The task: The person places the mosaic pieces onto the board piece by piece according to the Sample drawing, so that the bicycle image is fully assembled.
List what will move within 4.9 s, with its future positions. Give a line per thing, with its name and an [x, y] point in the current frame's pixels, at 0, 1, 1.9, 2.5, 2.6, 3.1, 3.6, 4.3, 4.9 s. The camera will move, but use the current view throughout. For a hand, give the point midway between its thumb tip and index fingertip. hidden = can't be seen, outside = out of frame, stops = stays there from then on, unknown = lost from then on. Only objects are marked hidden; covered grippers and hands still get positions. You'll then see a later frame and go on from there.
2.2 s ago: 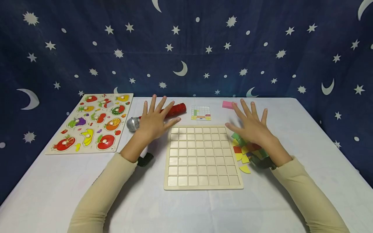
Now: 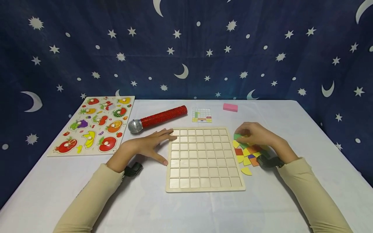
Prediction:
green square tile: [237, 137] [224, 136] [195, 140] [185, 145] stops
right hand: [238, 137] [225, 138] [195, 143] [186, 148] [186, 149] [185, 149] [186, 148] [206, 144] [231, 141]

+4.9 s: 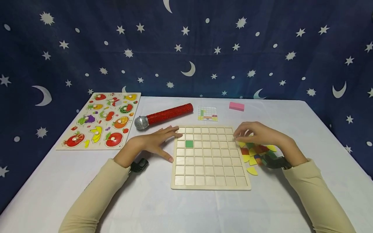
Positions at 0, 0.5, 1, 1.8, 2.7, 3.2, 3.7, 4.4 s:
green square tile: hidden [248, 143] [248, 142] [245, 138] [242, 136] [229, 137] [216, 141] [204, 146]
right hand: [238, 141] [248, 143] [247, 143] [245, 140] [242, 138] [230, 139] [214, 144] [203, 149]

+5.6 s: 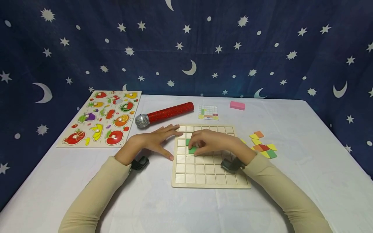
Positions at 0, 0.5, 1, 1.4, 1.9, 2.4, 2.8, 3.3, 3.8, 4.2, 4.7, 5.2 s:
green square tile: [272, 154] [272, 154] [272, 154] [272, 154] [272, 154] [272, 154] [272, 154] [269, 152] [265, 147] stops
right hand: [193, 154] [191, 153] [194, 155] [204, 155] [222, 152] [243, 150] [259, 149] [270, 154] [267, 150] stops

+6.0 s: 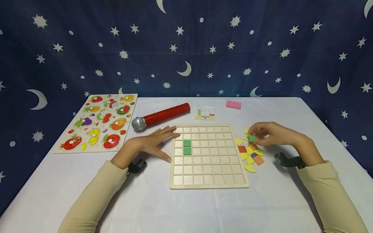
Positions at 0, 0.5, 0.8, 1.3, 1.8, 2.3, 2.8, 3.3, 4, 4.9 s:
green square tile: [252, 138] [237, 143] [228, 146] [208, 154] [194, 158] [192, 159] [188, 160] stops
right hand: [253, 141] [237, 144] [228, 148] [209, 157] [196, 163] [192, 164] [188, 164] [195, 160] [224, 144] [241, 144]

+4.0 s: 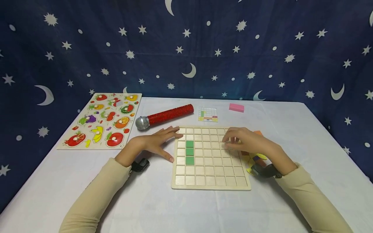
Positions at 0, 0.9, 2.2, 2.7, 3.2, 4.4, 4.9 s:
yellow quarter-circle tile: hidden [242, 144] [243, 142] [242, 140] [235, 140] [202, 144] [199, 144]
right hand: [226, 146] [244, 147] [243, 146] [243, 143] [236, 143] [203, 147] [200, 147]

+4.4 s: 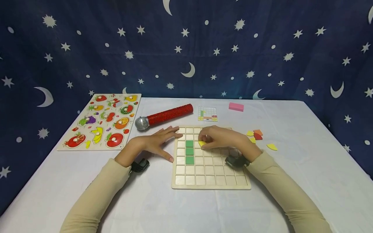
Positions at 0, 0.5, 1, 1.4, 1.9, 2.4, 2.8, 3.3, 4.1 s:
right hand: [202, 147] [200, 146] [199, 147] [201, 147] [214, 143] [235, 135] [244, 132] [249, 136] [245, 136]

